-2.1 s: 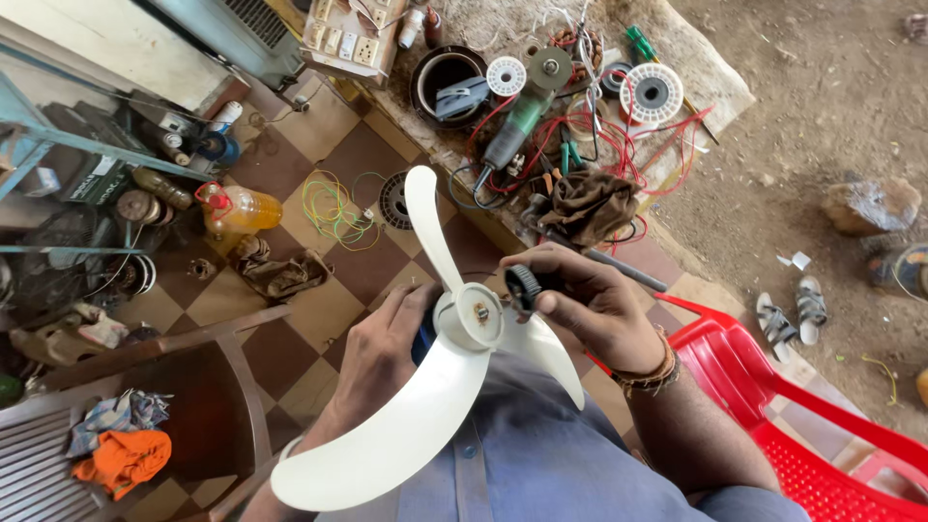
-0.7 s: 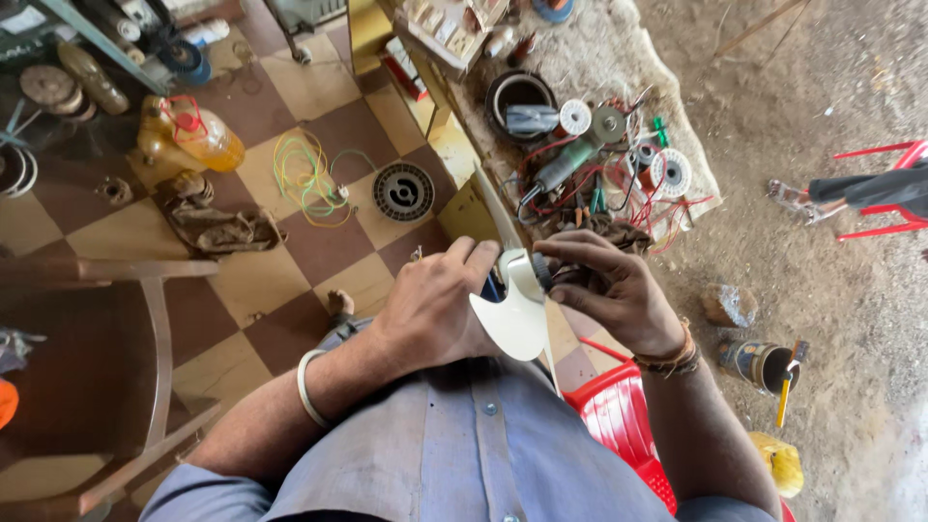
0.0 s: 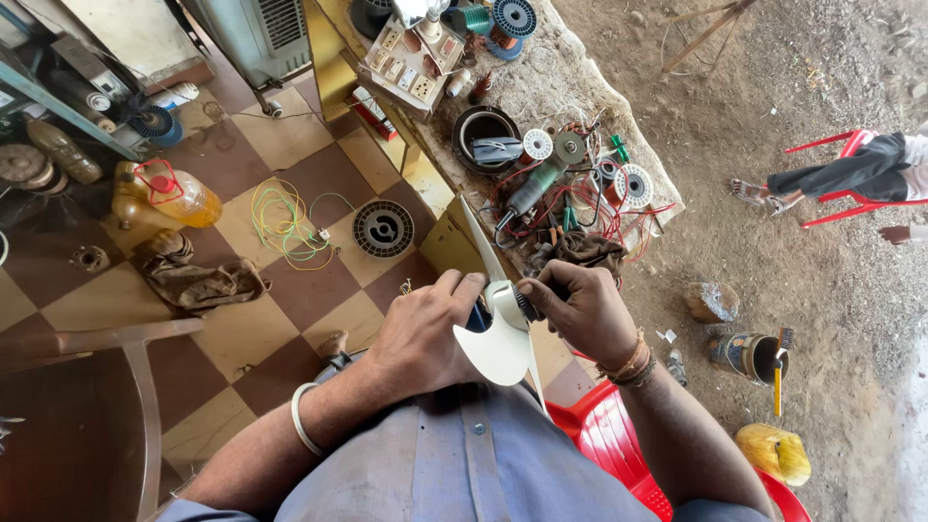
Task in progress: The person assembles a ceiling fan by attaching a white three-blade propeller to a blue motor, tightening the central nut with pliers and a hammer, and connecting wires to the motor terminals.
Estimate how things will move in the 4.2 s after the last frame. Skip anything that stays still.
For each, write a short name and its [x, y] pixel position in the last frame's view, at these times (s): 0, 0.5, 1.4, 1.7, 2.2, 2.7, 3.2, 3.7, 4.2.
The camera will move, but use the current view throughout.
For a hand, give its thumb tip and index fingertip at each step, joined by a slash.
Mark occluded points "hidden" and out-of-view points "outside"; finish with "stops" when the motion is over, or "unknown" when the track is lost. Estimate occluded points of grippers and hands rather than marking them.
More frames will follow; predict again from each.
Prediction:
white three-blade propeller: [502, 312] [500, 311] [504, 317] [502, 317] [500, 321] [499, 322] [501, 325] [496, 328] [489, 330]
blue fan motor: [477, 316] [474, 330] [476, 334] [476, 336] [473, 340] [472, 341] [473, 340] [464, 338] [462, 339]
black ribbed cap nut: [525, 302] [520, 300] [524, 307] [522, 308] [521, 314] [519, 315] [520, 318] [516, 320] [514, 324]
left hand: [502, 366]/[482, 285] [486, 356]/[475, 276] [482, 358]/[477, 280] [484, 359]/[476, 282] [479, 361]/[474, 285] [478, 360]/[474, 290] [480, 354]/[479, 295] [486, 349]/[480, 296] [501, 372]/[470, 305]
right hand: [523, 287]/[533, 300] [533, 319]/[520, 281] [531, 329]/[519, 288] [532, 320]/[521, 280] [584, 311]/[541, 302] [614, 327]/[562, 259] [610, 332]/[570, 266] [515, 338]/[517, 308] [509, 339]/[517, 312]

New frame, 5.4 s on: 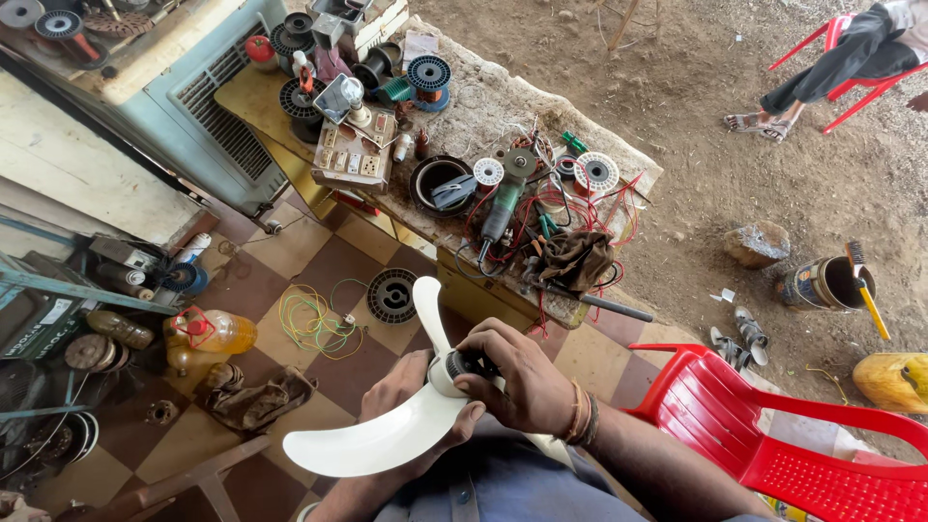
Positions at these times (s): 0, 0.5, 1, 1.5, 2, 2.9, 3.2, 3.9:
white three-blade propeller: [447, 377] [454, 374] [451, 380] [454, 383] [459, 377] [474, 387] stops
left hand: [478, 410]/[443, 364] [494, 403]/[449, 368] [496, 417]/[447, 360] [487, 417]/[453, 371] [493, 410]/[460, 359] [526, 437]/[465, 370] [524, 435]/[465, 367] [503, 416]/[454, 368]
right hand: [461, 385]/[466, 350] [461, 369]/[476, 348] [452, 353]/[469, 366] [461, 365]/[479, 368] [468, 364]/[482, 355] [484, 370]/[504, 362] [481, 365]/[497, 357] [476, 365]/[502, 369]

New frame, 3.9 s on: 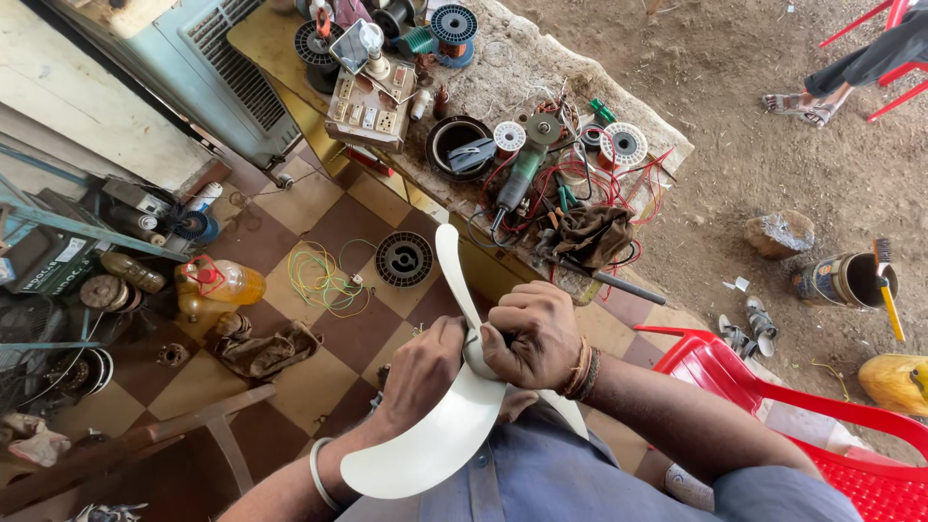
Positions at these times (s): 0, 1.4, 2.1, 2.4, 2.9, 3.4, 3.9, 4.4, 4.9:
white three-blade propeller: [477, 358] [354, 256] [495, 263] [479, 222] [495, 188] [483, 183] [460, 204] [336, 185] [258, 203]
blue fan motor: hidden [387, 309] [498, 314] [477, 269] [497, 238] [461, 230] [463, 251] [350, 251] [289, 266]
black ribbed cap nut: hidden [346, 241] [498, 242] [480, 202] [499, 167] [487, 166] [464, 184] [331, 162] [283, 201]
left hand: [508, 385]/[461, 333] [337, 258]/[360, 245] [519, 357]/[508, 266] [502, 298]/[497, 249] [511, 243]/[503, 197] [502, 267]/[494, 212] [472, 272]/[467, 221] [319, 253]/[385, 227] [218, 244]/[317, 227]
right hand: [485, 332]/[511, 338] [550, 324]/[547, 329] [488, 363]/[515, 279] [560, 289]/[582, 226] [549, 329]/[543, 292] [476, 415]/[454, 392] [564, 355]/[562, 322] [525, 349]/[523, 330] [360, 372]/[358, 351]

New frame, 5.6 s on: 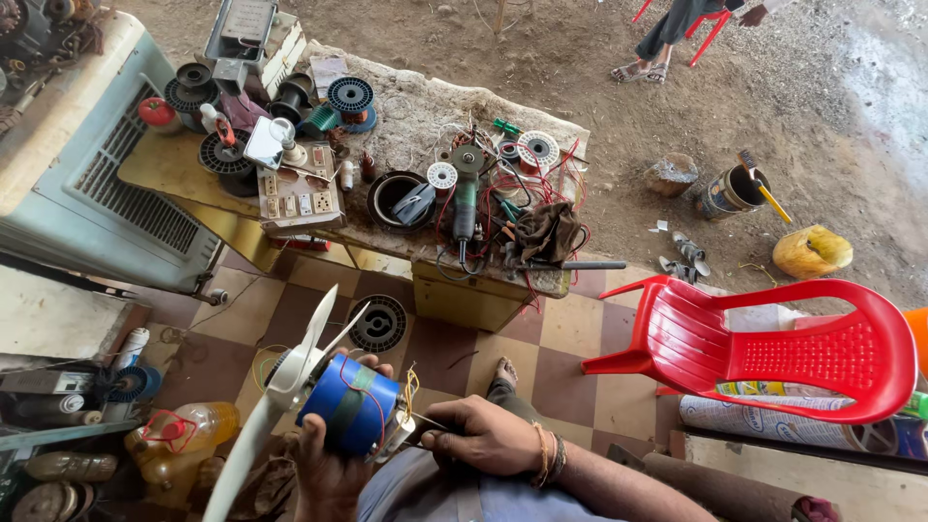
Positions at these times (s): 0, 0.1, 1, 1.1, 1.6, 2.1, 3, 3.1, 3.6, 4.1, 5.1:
white three-blade propeller: [294, 374] [299, 371] [460, 209] [483, 198] [595, 178] [597, 199] [514, 194] [512, 193] [516, 195] [501, 211] [501, 211]
blue fan motor: [352, 406] [357, 402] [498, 239] [520, 227] [618, 212] [623, 227] [535, 202] stops
black ribbed cap nut: [276, 370] [283, 364] [469, 183] [493, 171] hidden hidden hidden hidden hidden hidden hidden
black power plug with cord: hidden hidden hidden hidden hidden [459, 227] [413, 266] [410, 269] [422, 262] [439, 263] hidden
left hand: [306, 421]/[343, 352] [302, 416]/[348, 349] [496, 222]/[481, 217] [520, 215]/[503, 209] [550, 239]/[520, 239] [488, 247]/[466, 245] [421, 268]/[403, 273] [418, 272]/[399, 277] [435, 261]/[416, 267] [450, 259]/[431, 267] [459, 464]/[468, 489]
right hand: [425, 441]/[416, 443] [429, 433]/[424, 437] [555, 259]/[544, 259] [570, 246]/[558, 247] [648, 238]/[640, 242] [647, 241]/[638, 255] [548, 204]/[551, 204] [545, 203]/[549, 206] [542, 202]/[541, 208] [582, 173]/[576, 196] [500, 290]/[485, 291]

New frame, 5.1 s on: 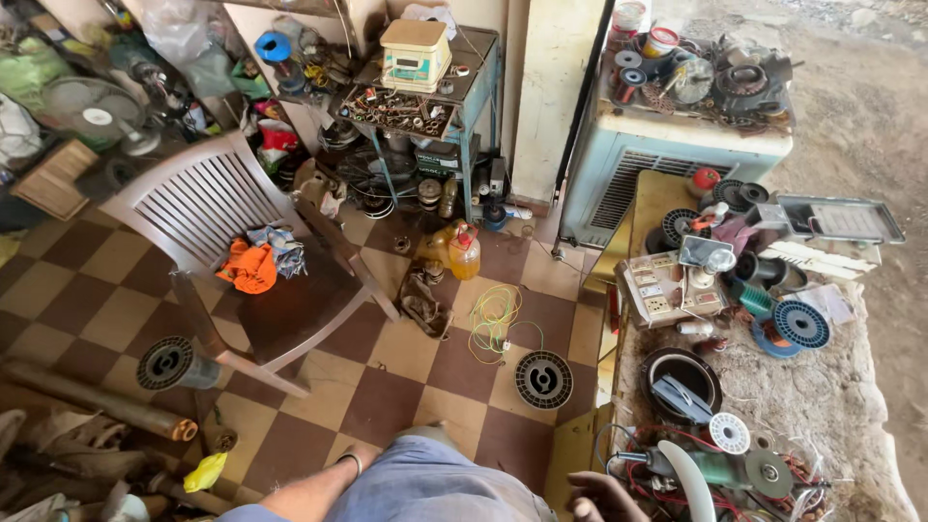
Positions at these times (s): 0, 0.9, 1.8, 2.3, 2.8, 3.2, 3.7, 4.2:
white tape roll: [461, 71] [461, 71] [461, 71] [463, 58] [465, 260] [450, 322] [436, 470] outside
left hand: [407, 437]/[386, 449] [262, 369]/[254, 391] unknown
right hand: [577, 494]/[576, 479] [378, 404]/[394, 397] [443, 44]/[447, 39] [442, 25]/[448, 22] [454, 214]/[445, 218] [407, 278]/[416, 281] [406, 475]/[422, 460] outside

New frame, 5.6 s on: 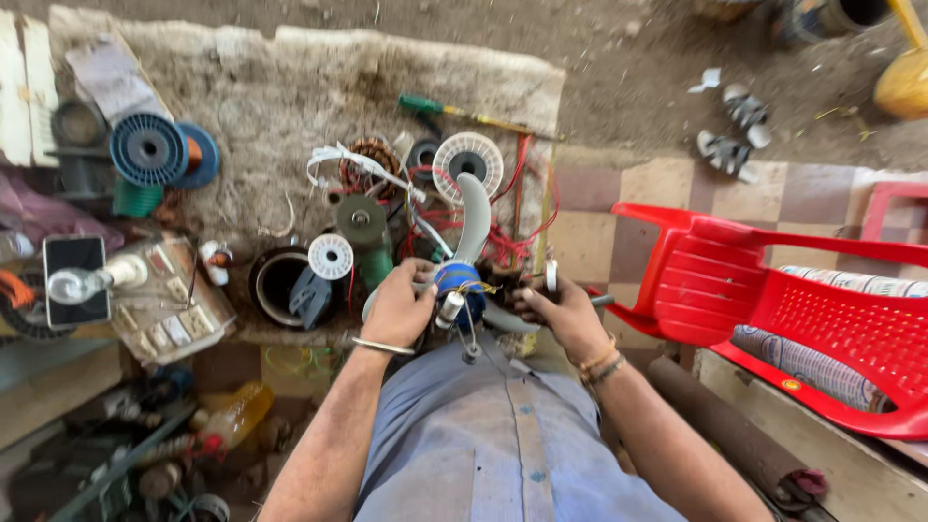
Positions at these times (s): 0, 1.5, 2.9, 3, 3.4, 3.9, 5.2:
white tape roll: [551, 276] [489, 252] [519, 254] [510, 250] [511, 251] [490, 264] [473, 278]
left hand: [435, 290]/[431, 269] [436, 293]/[438, 293] [430, 282]/[413, 252] [453, 288]/[438, 251] [462, 278]/[467, 270] [467, 281]/[471, 273] [463, 279]/[464, 265]
right hand: [528, 291]/[526, 288] [468, 279]/[474, 264] [485, 273]/[499, 267] [478, 270]/[492, 263] [503, 258]/[494, 256] [488, 268]/[482, 269] [478, 299]/[474, 290]

